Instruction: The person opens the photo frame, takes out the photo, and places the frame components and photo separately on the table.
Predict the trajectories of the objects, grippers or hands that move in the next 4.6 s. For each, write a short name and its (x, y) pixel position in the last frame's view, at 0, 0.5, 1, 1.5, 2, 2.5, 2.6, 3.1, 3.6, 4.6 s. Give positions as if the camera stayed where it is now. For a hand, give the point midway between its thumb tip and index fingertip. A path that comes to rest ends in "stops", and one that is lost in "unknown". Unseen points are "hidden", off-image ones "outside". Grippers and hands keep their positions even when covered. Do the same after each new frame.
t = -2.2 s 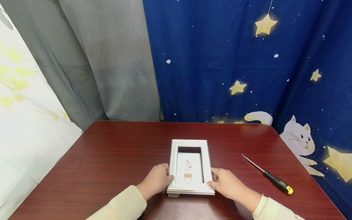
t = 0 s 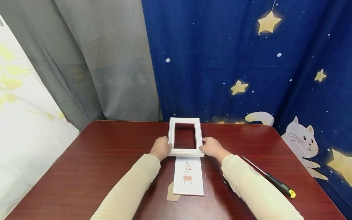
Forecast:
left hand: (166, 145) (167, 142) (167, 142) (168, 142) (168, 143) (164, 142) (162, 142) (160, 151) (165, 160) (172, 181)
right hand: (199, 144) (199, 142) (199, 143) (199, 143) (199, 146) (203, 139) (204, 139) (208, 146) (209, 159) (203, 179)

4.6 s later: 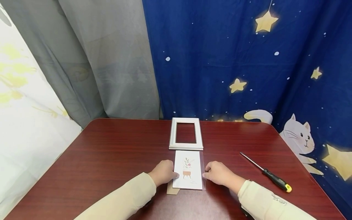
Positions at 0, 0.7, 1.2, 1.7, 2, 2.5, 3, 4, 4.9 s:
clear plastic sheet: (189, 169) (189, 170) (188, 170) (188, 170) (188, 170) (185, 169) (176, 168) (163, 166) (157, 170)
left hand: (171, 176) (173, 176) (173, 176) (173, 176) (173, 175) (171, 173) (163, 171) (146, 172) (141, 175)
right hand: (202, 174) (200, 176) (200, 176) (199, 175) (199, 174) (196, 171) (187, 170) (171, 171) (165, 173)

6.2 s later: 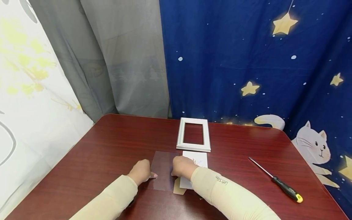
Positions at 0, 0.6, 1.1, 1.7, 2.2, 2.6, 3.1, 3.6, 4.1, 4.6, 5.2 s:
left hand: (149, 175) (154, 170) (163, 165) (171, 167) (175, 169) (179, 173) stops
right hand: (172, 175) (173, 167) (185, 158) (201, 163) (207, 169) (209, 176) stops

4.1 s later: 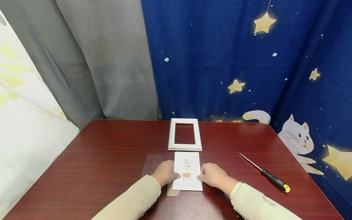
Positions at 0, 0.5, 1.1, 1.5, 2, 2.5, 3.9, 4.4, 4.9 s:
potted plant photo: (188, 171) (187, 172) (189, 172) (190, 173) (196, 173) (206, 174) (217, 172) stops
left hand: (173, 175) (173, 175) (174, 175) (174, 176) (180, 178) (189, 178) (201, 174) stops
right hand: (198, 178) (198, 178) (200, 178) (201, 177) (208, 178) (217, 177) (228, 175) stops

